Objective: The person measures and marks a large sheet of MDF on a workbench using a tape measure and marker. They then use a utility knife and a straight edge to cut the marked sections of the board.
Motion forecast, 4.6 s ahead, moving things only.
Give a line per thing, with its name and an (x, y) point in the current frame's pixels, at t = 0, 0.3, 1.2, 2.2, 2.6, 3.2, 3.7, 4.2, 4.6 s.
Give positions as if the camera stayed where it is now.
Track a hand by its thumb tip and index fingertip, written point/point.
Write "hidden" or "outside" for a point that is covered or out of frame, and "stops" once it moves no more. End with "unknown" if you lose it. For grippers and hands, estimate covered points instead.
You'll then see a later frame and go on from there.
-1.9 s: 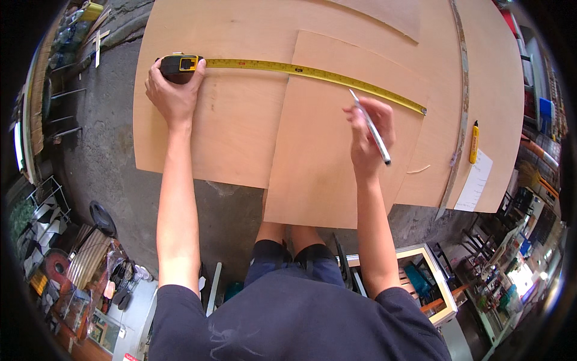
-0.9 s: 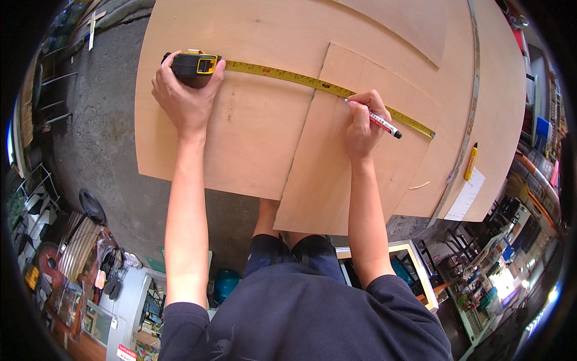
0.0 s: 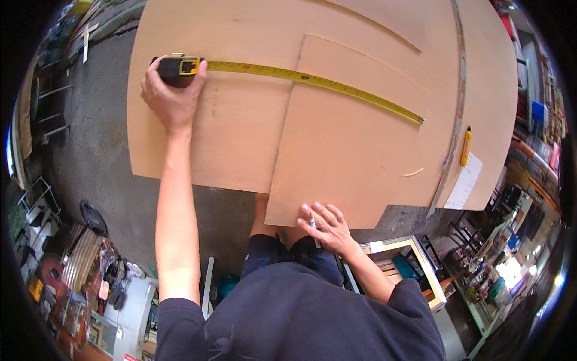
yellow and black tape measure: (179, 68) (190, 105) (184, 121) (186, 120) (202, 129) (377, 162) (432, 164) (439, 166) (439, 166)
white marker pen: (314, 229) (335, 215) (346, 166) (367, 161) (482, 232) (473, 161) (467, 178) (527, 237) (530, 238)
small rectangular wooden board: (344, 135) (363, 112) stops
left hand: (206, 63)/(168, 57) (216, 99)/(178, 91) (211, 115)/(171, 108) (209, 116)/(169, 105) (228, 127)/(192, 114) (384, 177)/(383, 147) (433, 177)/(434, 149) (488, 191)/(479, 196) (498, 207)/(487, 205)
right hand: (307, 229)/(300, 217) (314, 217)/(319, 198) (329, 147)/(326, 149) (354, 152)/(351, 153) (480, 211)/(474, 200) (455, 145)/(462, 142) (443, 161)/(450, 156) (511, 216)/(505, 202) (516, 208)/(508, 215)

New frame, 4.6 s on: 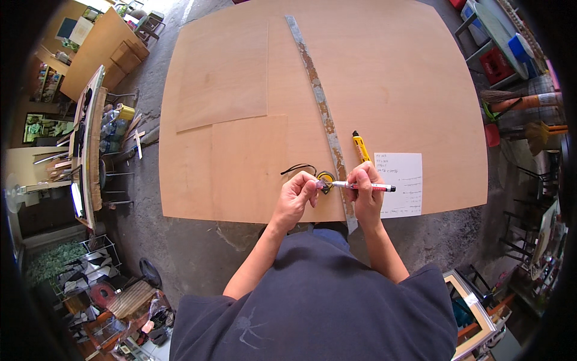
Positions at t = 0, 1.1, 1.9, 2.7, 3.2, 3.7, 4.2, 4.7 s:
yellow and black tape measure: (325, 180) (325, 180) (325, 180) (325, 180) (382, 168) (401, 172) stops
white marker pen: (363, 186) (335, 166) (345, 160) stops
small rectangular wooden board: (250, 168) (250, 168) (243, 176) (256, 180) stops
yellow utility knife: (362, 148) (362, 148) (362, 148) (362, 148) (362, 148) (356, 140) (353, 151) (332, 179)
left hand: (313, 181)/(319, 187) (258, 219)/(261, 228) (252, 226)/(257, 227) (226, 201)/(218, 196) (209, 202)/(200, 196) (142, 329)/(147, 312) (181, 324)/(182, 316) (165, 299)/(163, 300)
right hand: (358, 169)/(353, 182) (340, 167)/(346, 153) (282, 137)/(291, 124) (322, 198)/(334, 189) (372, 171)/(392, 165) (357, 153)/(365, 142) (360, 159)/(360, 145) (350, 189)/(347, 181)

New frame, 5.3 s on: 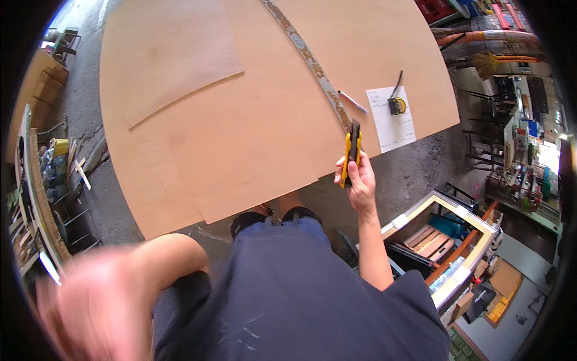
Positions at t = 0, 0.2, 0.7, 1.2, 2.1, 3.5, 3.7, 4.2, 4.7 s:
small rectangular wooden board: (243, 152) (243, 152) (259, 151) (266, 150) stops
yellow utility knife: (352, 153) (364, 164) (372, 156) (365, 163) (333, 209) (322, 198) stops
long rusty metal straight edge: (316, 69) (316, 69) (316, 69) (342, 113) (298, 128) (289, 132) (292, 132) (289, 130) (289, 129)
right hand: (357, 163)/(350, 152) (366, 176)/(360, 169) (365, 162)/(372, 160) (363, 174)/(370, 160) (328, 217)/(337, 207) (319, 208)/(329, 188) stops

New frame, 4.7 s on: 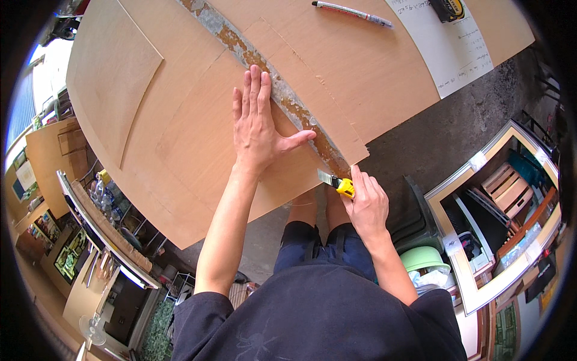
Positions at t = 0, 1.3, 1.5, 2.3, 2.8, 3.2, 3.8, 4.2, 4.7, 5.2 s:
yellow utility knife: (343, 186) (342, 182) (342, 182) (343, 184) (396, 174) (328, 76) (269, 40) (273, 44) (336, 125) (374, 185)
long rusty metal straight edge: (276, 88) (280, 88) (279, 87) (280, 88) (284, 84) (268, 53) (271, 48) stops
right hand: (346, 194)/(354, 165) (345, 189)/(353, 164) (345, 190)/(354, 163) (346, 192)/(354, 164) (385, 181)/(395, 165) (331, 95)/(329, 61) (273, 50)/(271, 33) (274, 52)/(272, 38) (335, 129)/(329, 108) (369, 182)/(368, 158)

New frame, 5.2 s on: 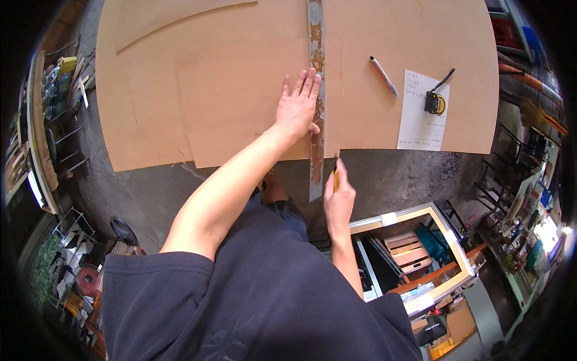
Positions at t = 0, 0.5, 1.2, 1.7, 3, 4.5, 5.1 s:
small rectangular wooden board: (258, 101) (258, 101) (258, 101) (258, 101) (258, 101) (265, 98) (227, 132)
yellow utility knife: (335, 178) (331, 52) (332, 90) (329, 156) (333, 90) (413, 160) (430, 139)
long rusty metal straight edge: (318, 55) (318, 54) (319, 55) (319, 58) (319, 54) (365, 4) outside
right hand: (332, 175)/(340, 158) (328, 56)/(333, 46) (328, 94)/(332, 82) (326, 159)/(331, 144) (330, 95)/(334, 82) (405, 164)/(416, 154) (421, 140)/(427, 136)

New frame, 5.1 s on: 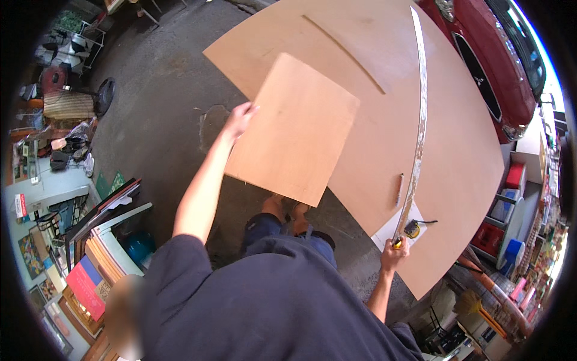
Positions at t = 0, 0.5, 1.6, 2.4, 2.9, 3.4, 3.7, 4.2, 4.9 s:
small rectangular wooden board: (295, 129) (315, 132) (312, 129) (312, 125) (312, 125) (313, 124) (309, 125) (308, 128) (316, 124)
yellow utility knife: (398, 243) (373, 181) (302, 151) (265, 118) (264, 118) (268, 123) (296, 154) (323, 184) (264, 116)
long rusty metal straight edge: (423, 117) (333, 101) (306, 94) stops
left hand: (259, 108)/(261, 106) (250, 150)/(259, 155) (254, 131)/(263, 136) (249, 123)/(260, 128) (250, 123)/(260, 129) (252, 122)/(260, 131) (250, 121)/(259, 130) (248, 121)/(258, 131) (252, 121)/(263, 127)
right hand: (392, 240)/(397, 240) (368, 181)/(373, 177) (297, 151)/(296, 137) (266, 124)/(272, 122) (265, 124)/(271, 123) (270, 128)/(278, 129) (295, 159)/(302, 160) (322, 189)/(328, 190) (265, 122)/(274, 121)

